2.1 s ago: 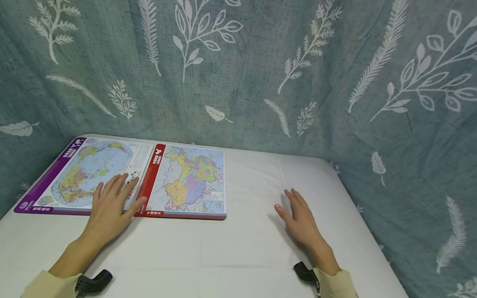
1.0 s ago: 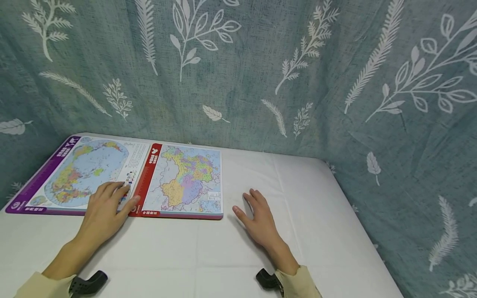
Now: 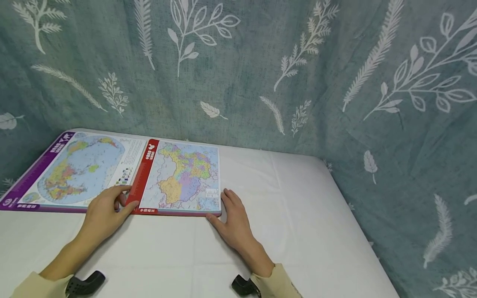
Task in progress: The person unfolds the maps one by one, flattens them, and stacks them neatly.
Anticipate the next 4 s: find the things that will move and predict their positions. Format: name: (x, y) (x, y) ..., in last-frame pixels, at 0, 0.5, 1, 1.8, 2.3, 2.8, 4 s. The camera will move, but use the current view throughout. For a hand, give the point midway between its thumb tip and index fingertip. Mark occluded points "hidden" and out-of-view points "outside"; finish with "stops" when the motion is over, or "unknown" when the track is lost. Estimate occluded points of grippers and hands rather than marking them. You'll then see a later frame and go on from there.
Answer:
red-edged folding China map: (177, 176) (178, 176) (182, 176) (189, 171) (195, 171) (199, 171) (215, 172)
right hand: (221, 202) (222, 208) (227, 208) (238, 208) (246, 207) (252, 208) (272, 207)

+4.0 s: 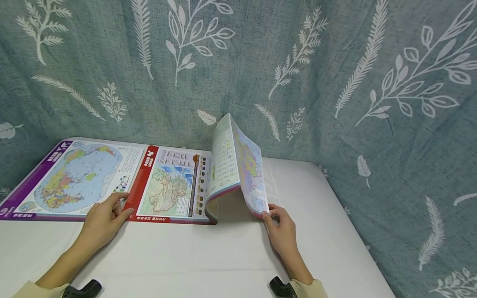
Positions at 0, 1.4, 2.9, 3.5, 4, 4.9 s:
red-edged folding China map: (212, 178) (225, 179) (233, 182) (236, 182) (239, 184) (244, 189)
right hand: (269, 212) (296, 212) (323, 213) (332, 214) (339, 216) (356, 219)

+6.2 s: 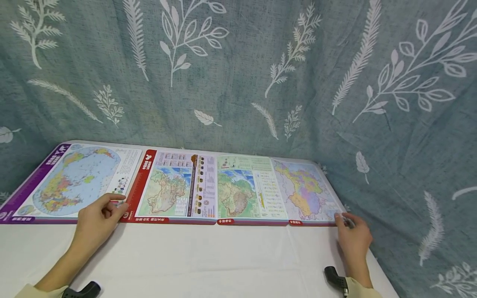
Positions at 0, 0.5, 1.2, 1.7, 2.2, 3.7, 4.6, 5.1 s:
left hand: (137, 200) (131, 199) (117, 195) (99, 191) (88, 190) (43, 192) (22, 198) unknown
right hand: (344, 213) (322, 204) (291, 200) (264, 197) (232, 197) (164, 207) (135, 214) (123, 219)

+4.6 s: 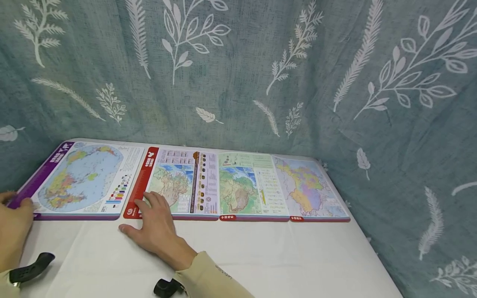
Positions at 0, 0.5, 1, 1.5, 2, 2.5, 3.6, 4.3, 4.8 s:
purple-edged folding world map: (77, 179) (76, 179) (76, 178) (79, 177) (92, 177) (98, 178) (123, 178) (137, 178) (147, 177)
right hand: (138, 211) (127, 216) (124, 217) (128, 213) (134, 213) (143, 212) (165, 212) (179, 211) (189, 210)

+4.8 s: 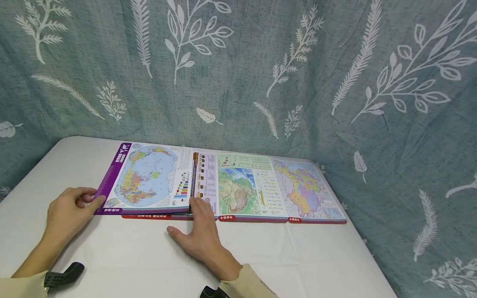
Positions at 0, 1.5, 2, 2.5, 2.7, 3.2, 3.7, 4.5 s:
purple-edged folding world map: (146, 176) (167, 180) (171, 180) stops
left hand: (110, 193) (135, 198) (138, 200) stops
right hand: (188, 210) (209, 212) (213, 214) (216, 214) (216, 214) (218, 213) (220, 209) (221, 213)

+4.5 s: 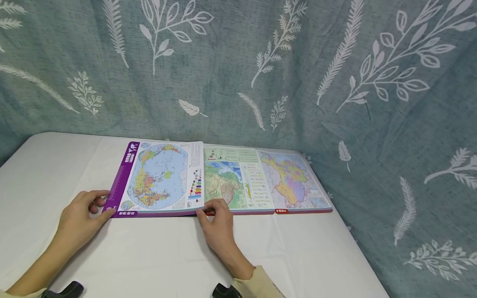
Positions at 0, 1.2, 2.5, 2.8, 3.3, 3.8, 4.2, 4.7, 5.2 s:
purple-edged folding world map: (157, 177) (164, 173) (181, 170) (186, 169) (193, 169) (198, 169) (201, 170) (203, 171) (207, 171)
right hand: (207, 208) (215, 204) (239, 200) (242, 200) (250, 200) (259, 199) (266, 199) (271, 198) (279, 198)

